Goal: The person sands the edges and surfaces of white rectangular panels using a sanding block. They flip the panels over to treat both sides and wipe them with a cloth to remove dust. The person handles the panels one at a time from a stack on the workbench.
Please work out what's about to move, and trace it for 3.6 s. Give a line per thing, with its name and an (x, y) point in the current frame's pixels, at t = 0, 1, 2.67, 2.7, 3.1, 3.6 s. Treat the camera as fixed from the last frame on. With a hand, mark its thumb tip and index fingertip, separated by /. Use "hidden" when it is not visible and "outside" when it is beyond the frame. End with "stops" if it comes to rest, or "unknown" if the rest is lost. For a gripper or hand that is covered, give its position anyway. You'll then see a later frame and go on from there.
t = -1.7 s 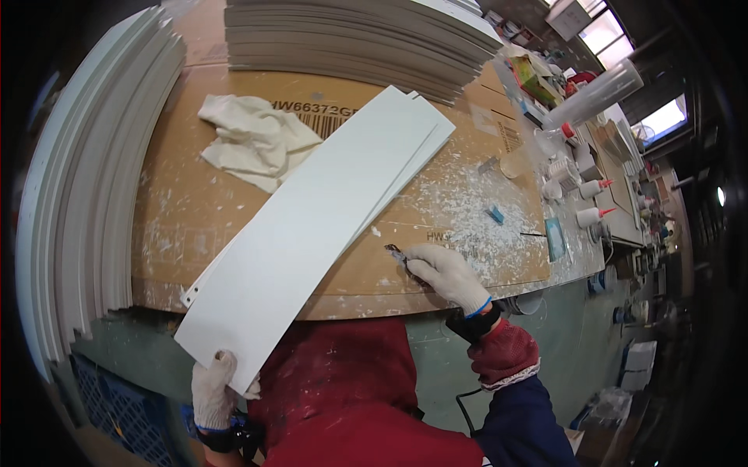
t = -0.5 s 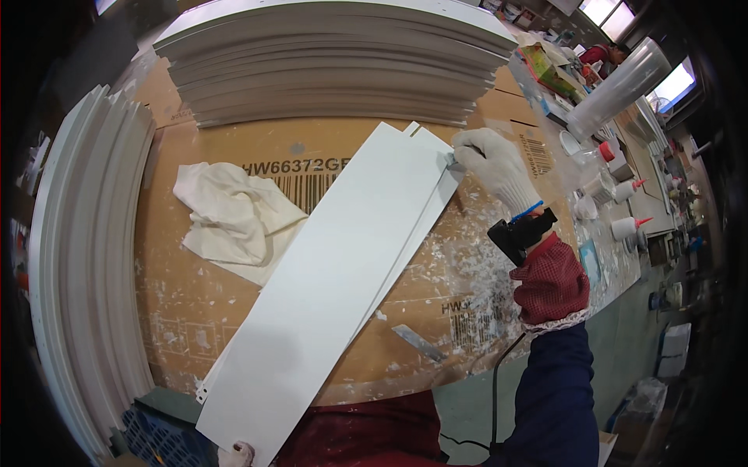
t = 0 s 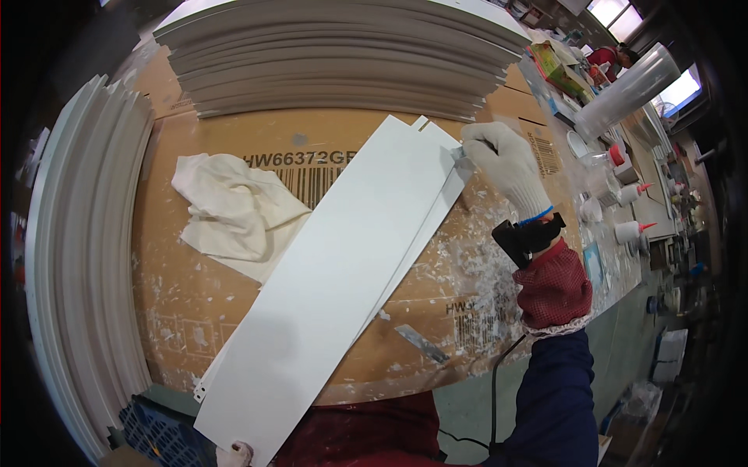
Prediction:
white rectangular panel: (332, 276) (264, 378) (251, 403) (251, 402) (252, 398) (261, 376)
small blue sanding block: (458, 153) (165, 454) (169, 455) (169, 455) (160, 437) (175, 439)
left hand: (244, 444)/(243, 430) (268, 448)/(275, 429) (266, 451)/(273, 430) (267, 450)/(273, 431) (265, 449)/(274, 430) (280, 453)/(292, 449)
right hand: (473, 144)/(471, 141) (196, 425)/(167, 418) (201, 431)/(177, 433) (200, 432)/(176, 434) (183, 414)/(154, 398) (200, 420)/(173, 396)

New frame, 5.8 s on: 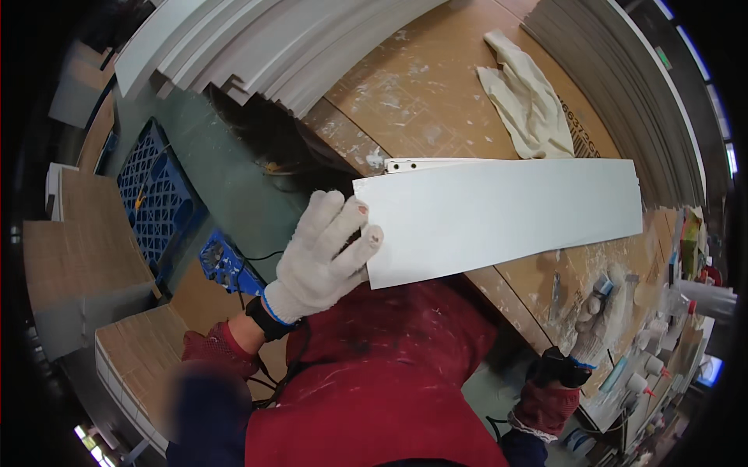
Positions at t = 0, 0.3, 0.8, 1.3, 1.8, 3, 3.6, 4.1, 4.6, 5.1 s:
white rectangular panel: (520, 214) (532, 204) (564, 200) (511, 112) (531, 185) (514, 247) outside outside outside outside
small blue sanding block: (603, 286) (599, 307) (591, 310) stops
left hand: (364, 266)/(382, 226) (382, 249)/(398, 229) (394, 258)/(411, 203) (299, 48)/(321, 56) (288, 177)/(316, 165) (362, 295)/(383, 229) (86, 128)/(113, 96) (119, 61)/(159, 92) (143, 34)/(170, 82) (225, 176)/(256, 205)
right hand: (622, 277)/(613, 268) (610, 312)/(607, 304) (598, 314)/(604, 309) (563, 281)/(563, 267) (576, 254)/(563, 229) (584, 256)/(574, 235) outside outside outside (552, 139)/(551, 107)

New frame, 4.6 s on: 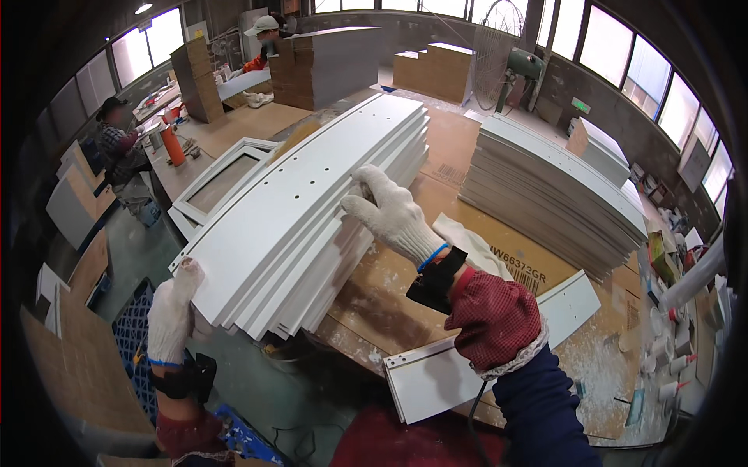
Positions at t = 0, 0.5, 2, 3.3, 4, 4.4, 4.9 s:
white rectangular panel: (294, 189) (200, 281) stops
white rectangular panel: (467, 360) (467, 360) (467, 360) (467, 360) (467, 360) (519, 351) (520, 350)
cream wiping cloth: (470, 245) (470, 245) (482, 278) (483, 337) (545, 228) (532, 248) (532, 248)
left hand: (186, 261)/(205, 298) (274, 382)/(296, 399) (411, 412)/(368, 361) (347, 378)/(360, 351) (397, 394)/(386, 365) (383, 401)/(372, 394) (405, 415)/(385, 425)
right hand: (349, 197)/(362, 189) (488, 308)/(483, 283) (489, 289)/(484, 275) (458, 375)/(452, 357) (575, 284)/(589, 258) (597, 388)/(600, 384) (528, 405)/(538, 394)

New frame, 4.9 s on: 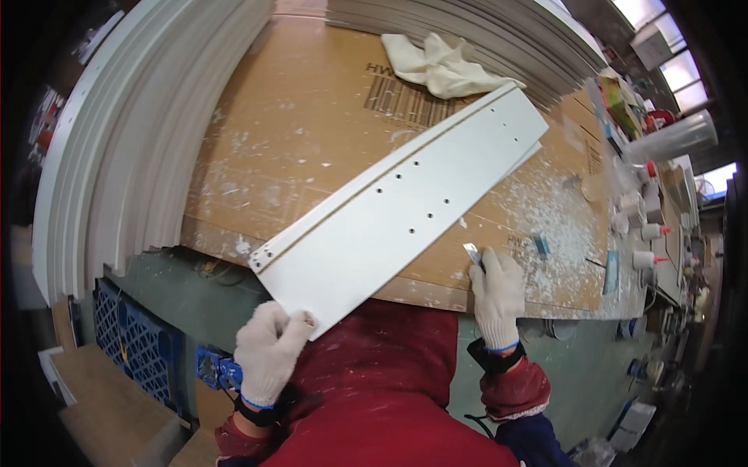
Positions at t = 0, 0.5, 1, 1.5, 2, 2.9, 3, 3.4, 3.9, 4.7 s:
white rectangular panel: (409, 204) (411, 209) (414, 220) (421, 213) (422, 209) (424, 208) (418, 215) (405, 218) (410, 212) (435, 167)
flat metal blade: (473, 255) (473, 259) (430, 122) hidden hidden (272, 236) (290, 219) (366, 155) (373, 156) (384, 157)
left hand: (303, 317)/(286, 335) (329, 337)/(332, 356) (341, 332)/(334, 346) (343, 335)/(333, 351) (343, 332)/(333, 345) (343, 333)/(335, 346) (342, 332)/(333, 341) (335, 333)/(323, 353) (321, 350)/(311, 348) (364, 339)/(331, 265)
right hand: (474, 269)/(485, 255) (483, 266)/(484, 263) (440, 128)/(443, 120) (331, 237)/(322, 224) (326, 232)/(312, 216) (308, 253)/(297, 237) (305, 293)/(291, 279) (391, 173)/(387, 160) (292, 340)/(284, 328) (400, 177)/(393, 170)

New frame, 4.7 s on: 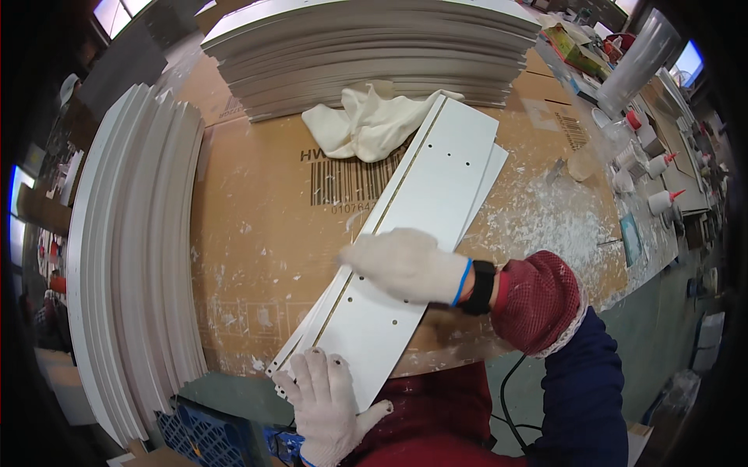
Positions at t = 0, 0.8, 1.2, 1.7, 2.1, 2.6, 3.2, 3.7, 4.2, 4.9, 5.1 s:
white rectangular panel: (397, 239) (407, 228) (407, 228) (407, 228) (407, 228) (407, 228) (407, 228) (389, 257) stops
small blue sanding block: (540, 264) (540, 264) (540, 264) (540, 264) (540, 264) (540, 264) (541, 261) (530, 177) (509, 154) (507, 151) (523, 166)
flat metal blade: (340, 258) (401, 215) (513, 108) (458, 156) (450, 134) (509, 158) (524, 191) stops
left hand: (386, 410)/(333, 363) (358, 419)/(312, 359) (356, 416)/(309, 356) (355, 411)/(311, 347) (358, 405)/(331, 340) (347, 417)/(312, 365) (336, 427)/(300, 371) (271, 419)/(246, 403) (301, 426)/(310, 428) (300, 427)/(309, 426) (295, 423)/(297, 420)
right hand: (365, 267)/(358, 259) (434, 212)/(416, 203) (521, 117)/(521, 113) (477, 173)/(464, 158) (465, 148)/(455, 137) (516, 150)/(515, 148) (541, 267)/(547, 251) (532, 182)/(529, 165) (518, 153)/(513, 142) (516, 148)/(515, 138) (532, 162)/(532, 149)

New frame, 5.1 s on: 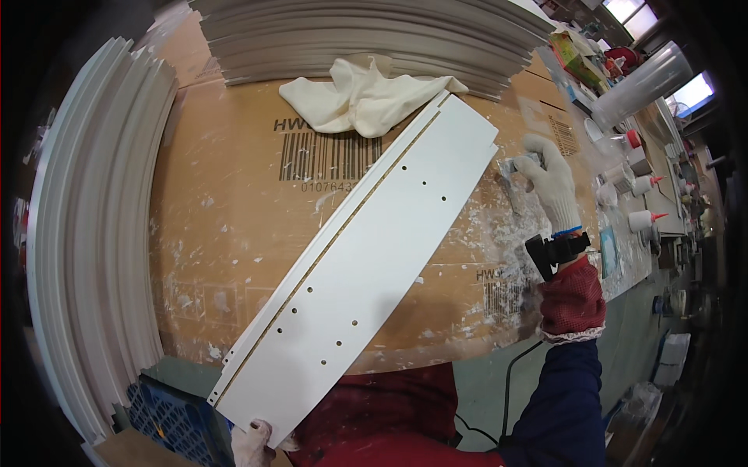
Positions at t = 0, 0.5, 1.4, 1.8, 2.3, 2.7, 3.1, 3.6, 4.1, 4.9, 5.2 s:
white rectangular panel: (361, 245) (367, 245) (346, 238) (348, 233) (339, 232) (343, 230) (340, 285) (344, 279) (349, 286) stops
small blue sanding block: (514, 163) (624, 237) (609, 189) (623, 195) (630, 210) (620, 240) (521, 255) (194, 419) (200, 425) hidden hidden
left hand: (257, 414)/(258, 410) (261, 418)/(273, 419) (234, 418)/(250, 409) (236, 419)/(250, 410) (232, 415)/(241, 408) (238, 414)/(242, 408) (267, 405)/(282, 400) (278, 409)/(302, 404) stops
right hand: (523, 161)/(525, 147) (628, 237)/(629, 230) (610, 196)/(611, 183) (624, 196)/(624, 190) (633, 213)/(633, 206) (619, 240)/(626, 230) (534, 253)/(530, 230) (222, 392)/(190, 392) (234, 393)/(199, 404) (235, 397)/(203, 406) (229, 400)/(203, 414)

